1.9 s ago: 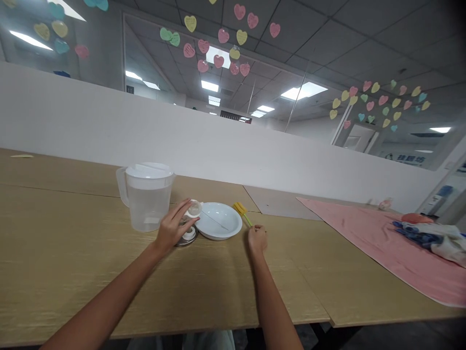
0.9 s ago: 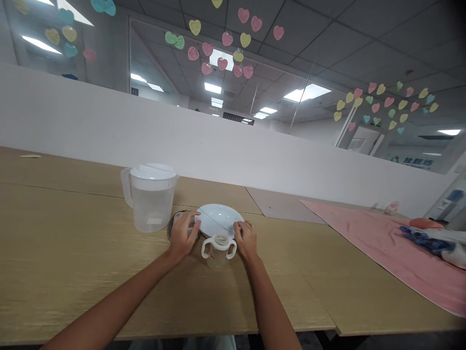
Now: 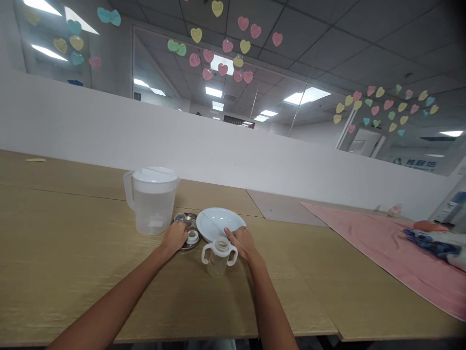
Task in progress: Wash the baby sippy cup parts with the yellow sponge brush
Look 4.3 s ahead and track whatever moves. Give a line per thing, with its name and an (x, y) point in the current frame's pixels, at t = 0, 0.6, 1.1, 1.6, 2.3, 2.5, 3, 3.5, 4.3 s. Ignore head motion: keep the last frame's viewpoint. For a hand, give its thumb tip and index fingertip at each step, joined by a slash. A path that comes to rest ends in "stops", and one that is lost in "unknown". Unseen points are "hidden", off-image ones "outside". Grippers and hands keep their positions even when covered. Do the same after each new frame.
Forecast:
thin wire straw brush: (216, 225) (216, 224) (227, 219) (246, 226) (240, 223) (231, 223) (226, 229) (228, 230) (231, 223)
clear straw with disc and white weighted ball: hidden (190, 211) (198, 212) (204, 228) (210, 227) (210, 227) (213, 231) stops
left hand: (184, 230)/(188, 233) (188, 217)/(193, 213) (201, 225)/(205, 217) (208, 231)/(206, 231) (209, 230)/(210, 228) (209, 231)/(211, 230) (212, 231)/(214, 234) (212, 231)/(215, 230) (212, 230)/(214, 230)
right hand: (225, 229)/(229, 244) (225, 230)/(227, 242) (235, 224)/(234, 223) (262, 221)/(260, 224) (248, 220)/(244, 220) (249, 216)/(239, 219) (239, 217)/(230, 229) (235, 218)/(228, 230) (242, 223)/(238, 222)

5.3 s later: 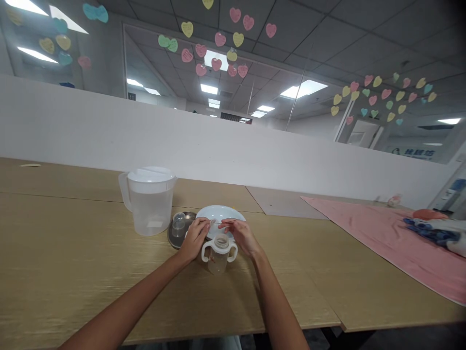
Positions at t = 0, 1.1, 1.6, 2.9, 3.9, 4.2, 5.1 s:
thin wire straw brush: (221, 225) hidden hidden hidden hidden hidden (232, 218)
clear straw with disc and white weighted ball: (213, 225) (214, 224) (214, 225) (214, 225) (215, 228) (216, 229) (224, 218)
left hand: (210, 224)/(215, 225) (212, 227)/(215, 221) (213, 228)/(216, 221) (213, 228)/(216, 221) (215, 230)/(220, 226) (214, 229)/(220, 223) (221, 221)/(225, 215)
right hand: (233, 222)/(223, 223) (235, 230)/(224, 211) (228, 238)/(223, 212) unknown

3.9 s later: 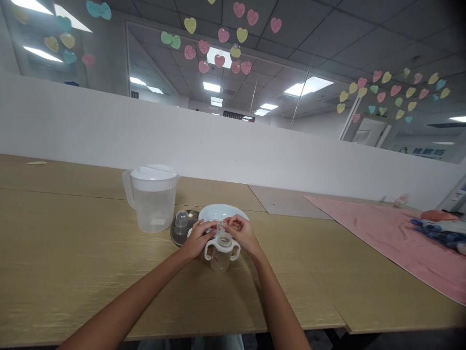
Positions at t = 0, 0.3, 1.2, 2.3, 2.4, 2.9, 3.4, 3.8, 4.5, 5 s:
thin wire straw brush: hidden hidden (234, 216) (248, 217) (249, 217) (260, 226) (235, 221) stops
clear straw with disc and white weighted ball: (218, 227) (218, 227) (228, 216) (230, 219) (231, 219) (221, 213) (222, 218) (215, 202) (227, 237) (218, 247)
left hand: (217, 229)/(223, 224) (217, 227)/(222, 222) (223, 219)/(227, 214) (227, 220)/(227, 221) (227, 220)/(227, 221) (216, 214)/(218, 214) (216, 220)/(220, 223) (214, 206)/(217, 205) (223, 239)/(228, 238) (204, 225)/(211, 225)
right hand: (225, 227)/(231, 227) (225, 224)/(229, 222) (239, 214)/(238, 211) (268, 211)/(268, 214) (272, 212)/(270, 214) (287, 218)/(283, 222) (250, 219)/(248, 220) stops

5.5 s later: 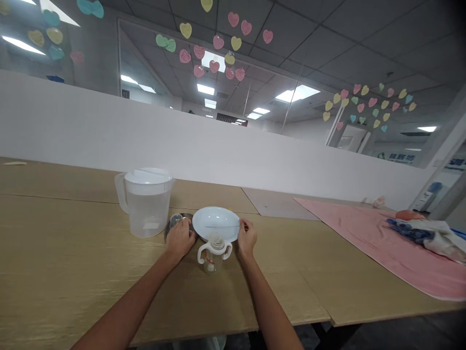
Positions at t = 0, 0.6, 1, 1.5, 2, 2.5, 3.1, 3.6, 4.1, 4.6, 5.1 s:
clear sippy cup with white handles: (213, 256) (213, 256) (213, 256) (213, 256) (213, 256) (213, 256) (213, 256) (213, 256) (213, 256) (213, 256) (222, 273)
clear straw with disc and white weighted ball: (216, 248) (216, 248) (216, 248) (216, 248) (216, 248) (216, 248) (216, 248) (216, 248) (216, 248) (216, 248) (225, 259)
white screw collar with nipple: (185, 222) (203, 217) (216, 225) (216, 225) (216, 228) (216, 232) (218, 229) (217, 228) (218, 227) (220, 227) (249, 221)
left hand: (189, 230)/(191, 225) (198, 220)/(201, 219) (210, 228)/(209, 226) (210, 229)/(210, 225) (210, 232)/(212, 228) (210, 232)/(209, 235) (210, 230)/(212, 227) (215, 234)/(214, 226) (212, 231)/(212, 232) (213, 230)/(212, 233) (219, 270)/(225, 246)
right hand: (243, 221)/(240, 220) (233, 220)/(229, 220) (215, 230)/(217, 220) (213, 233)/(217, 218) (214, 233)/(215, 220) (215, 233)/(215, 225) (216, 232)/(216, 221) (218, 234)/(215, 219) (217, 233)/(213, 219) (218, 229)/(215, 218) (244, 216)/(250, 213)

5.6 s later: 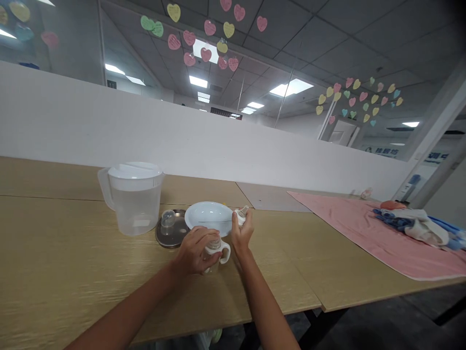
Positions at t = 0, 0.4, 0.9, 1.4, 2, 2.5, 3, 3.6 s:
clear sippy cup with white handles: (213, 255) (208, 251) (206, 248) (206, 249) (210, 248) stops
white screw collar with nipple: (241, 217) (224, 232) (212, 232) stops
left hand: (218, 251)/(219, 241) (213, 241)/(212, 233) (214, 242)/(204, 219) (215, 243)/(207, 221) (220, 251)/(208, 221) (220, 249)/(209, 221) (215, 243)/(210, 224) (214, 245)/(213, 226)
right hand: (235, 214)/(238, 211) (220, 234)/(220, 225) (211, 235)/(208, 228) (215, 226)/(213, 233) (217, 228)/(213, 221) (218, 230)/(218, 221) (217, 237)/(218, 227) (216, 240)/(215, 216)

